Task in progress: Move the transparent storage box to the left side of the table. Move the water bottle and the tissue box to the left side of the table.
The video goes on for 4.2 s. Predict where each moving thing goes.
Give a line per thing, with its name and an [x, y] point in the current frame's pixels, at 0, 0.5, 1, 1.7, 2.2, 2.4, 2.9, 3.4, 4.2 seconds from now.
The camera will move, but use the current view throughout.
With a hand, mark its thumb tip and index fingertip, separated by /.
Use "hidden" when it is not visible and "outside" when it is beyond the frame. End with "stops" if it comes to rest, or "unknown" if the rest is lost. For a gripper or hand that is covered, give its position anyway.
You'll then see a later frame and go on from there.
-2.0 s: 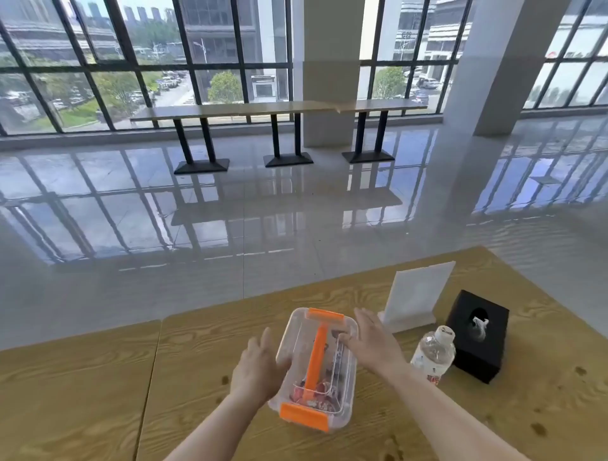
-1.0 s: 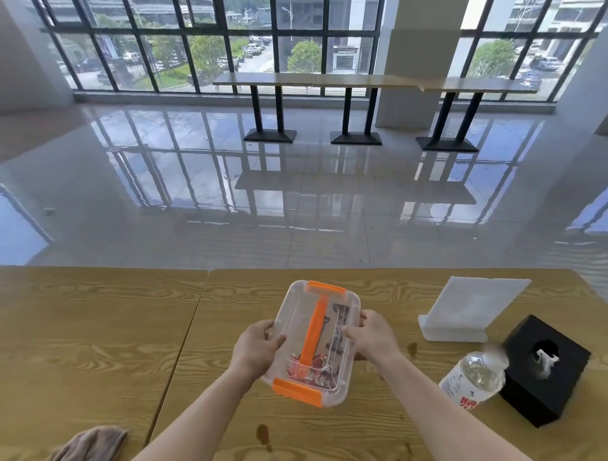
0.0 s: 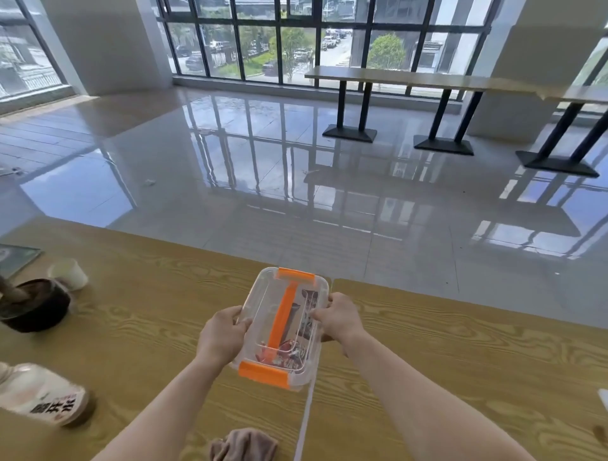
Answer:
transparent storage box with orange handle: [280, 326] [227, 312] [211, 316] [199, 307] stops
left hand: [249, 317]/[254, 313] [190, 303]/[196, 299] [173, 301]/[174, 299] [251, 300]/[240, 274] [365, 323]/[355, 282] [431, 345]/[420, 299] outside/[595, 389] outside outside
right hand: [311, 312]/[316, 308] [248, 292]/[250, 293] [227, 297]/[232, 291] [290, 301]/[304, 282] [402, 331]/[418, 310] [467, 359]/[483, 337] outside outside outside

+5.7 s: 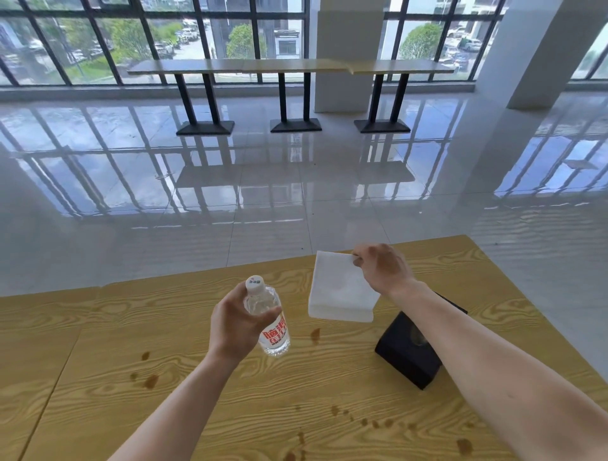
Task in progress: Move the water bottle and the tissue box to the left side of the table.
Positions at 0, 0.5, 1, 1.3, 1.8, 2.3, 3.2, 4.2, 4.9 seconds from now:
clear water bottle with red and white label: [267, 317] [179, 331] [44, 367] outside outside outside outside outside outside
white acrylic sign stand: [343, 287] [287, 292] [182, 310] [140, 318] [66, 326] [7, 325] outside outside outside
left hand: [280, 310]/[265, 290] [188, 322]/[172, 300] [47, 354]/[31, 331] outside outside outside outside outside outside
right hand: [366, 260]/[366, 270] [300, 259]/[304, 270] [190, 275]/[187, 286] [147, 279]/[132, 291] [59, 286]/[50, 297] outside outside outside [2, 306]/[8, 282]

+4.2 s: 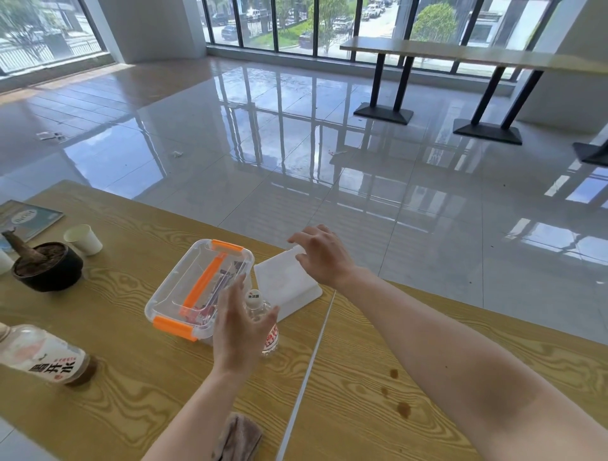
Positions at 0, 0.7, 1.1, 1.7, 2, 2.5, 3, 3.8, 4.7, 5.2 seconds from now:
black tissue box: outside outside outside outside outside outside outside outside outside [494, 430]
left hand: [278, 306]/[245, 273] [324, 327]/[313, 285] [389, 365]/[385, 319] [526, 438]/[531, 381] outside outside outside outside outside [464, 437]/[457, 416]
right hand: [302, 254]/[291, 240] [360, 297]/[361, 271] [445, 343]/[448, 314] outside outside outside outside outside outside [527, 405]/[535, 378]

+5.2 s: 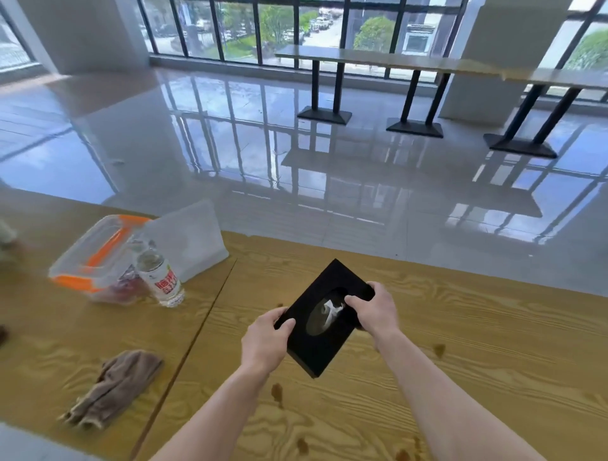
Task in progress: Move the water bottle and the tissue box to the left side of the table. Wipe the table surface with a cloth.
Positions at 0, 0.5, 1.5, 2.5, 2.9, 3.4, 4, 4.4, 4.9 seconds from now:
black tissue box: [323, 317] [260, 311] [192, 306] stops
brown cloth: [114, 387] [114, 387] [114, 387] [127, 377] [115, 388] [281, 387] outside outside [422, 454]
left hand: [291, 317]/[292, 308] [226, 313]/[228, 306] [156, 311]/[157, 308] [127, 376]/[127, 356] [119, 375]/[123, 366] [265, 385]/[269, 373] [275, 416]/[273, 389] [270, 424]/[260, 382] [303, 459]/[298, 409]
right hand: [344, 295]/[363, 283] [280, 289]/[301, 277] [214, 285]/[235, 271] [212, 309]/[220, 291] [213, 328]/[220, 315] [280, 361]/[289, 359] [434, 445]/[439, 447] outside/[428, 441] [398, 453]/[416, 419]

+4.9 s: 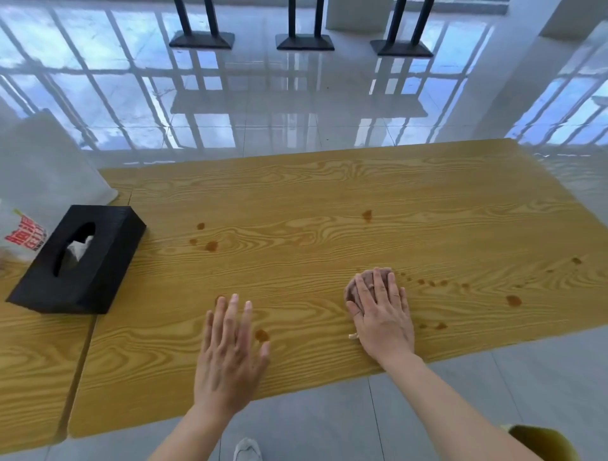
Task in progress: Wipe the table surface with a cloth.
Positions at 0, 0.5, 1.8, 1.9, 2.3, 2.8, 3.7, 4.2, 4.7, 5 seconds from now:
brown cloth: [371, 295] [403, 303] [505, 296] [522, 293] [549, 287] [542, 270] [541, 275] [563, 275] [541, 255] [505, 239]
left hand: [265, 344]/[248, 307] [364, 314]/[343, 280] [457, 298]/[445, 265] [460, 299]/[446, 265] [463, 301]/[442, 271] [494, 284]/[479, 250] [498, 284]/[477, 252] [509, 280]/[485, 244] stops
right hand: [350, 301]/[360, 273] [392, 319]/[396, 291] [496, 306]/[493, 284] [507, 295]/[515, 278] [527, 287]/[539, 271] [515, 271]/[523, 253] [523, 282]/[527, 262] [549, 286]/[548, 263] [524, 267]/[523, 245] [490, 250]/[489, 229]

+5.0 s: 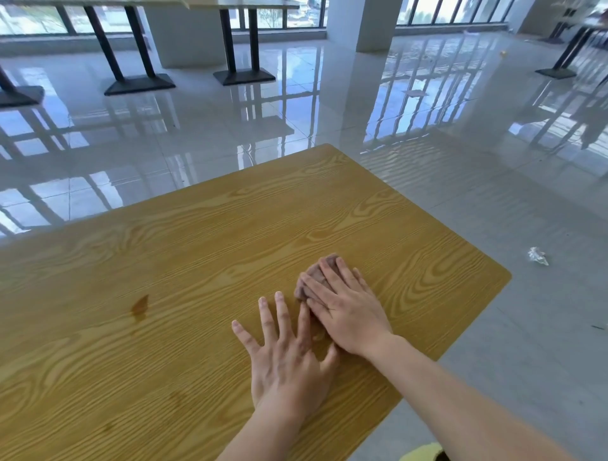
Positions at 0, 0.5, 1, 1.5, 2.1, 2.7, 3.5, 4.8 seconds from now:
brown cloth: [320, 280] [309, 247] [242, 296] [137, 390] [176, 339] [154, 299] [94, 338] outside
left hand: [339, 338]/[304, 292] [330, 334]/[300, 294] outside/[95, 432] outside/[75, 446] outside/[28, 457] [70, 448]/[17, 415] [56, 453]/[18, 420] outside
right hand: [312, 297]/[307, 266] [300, 257]/[299, 236] [233, 318]/[224, 290] [128, 430]/[110, 390] [172, 370]/[164, 331] [143, 321]/[138, 290] [90, 361]/[78, 329] outside

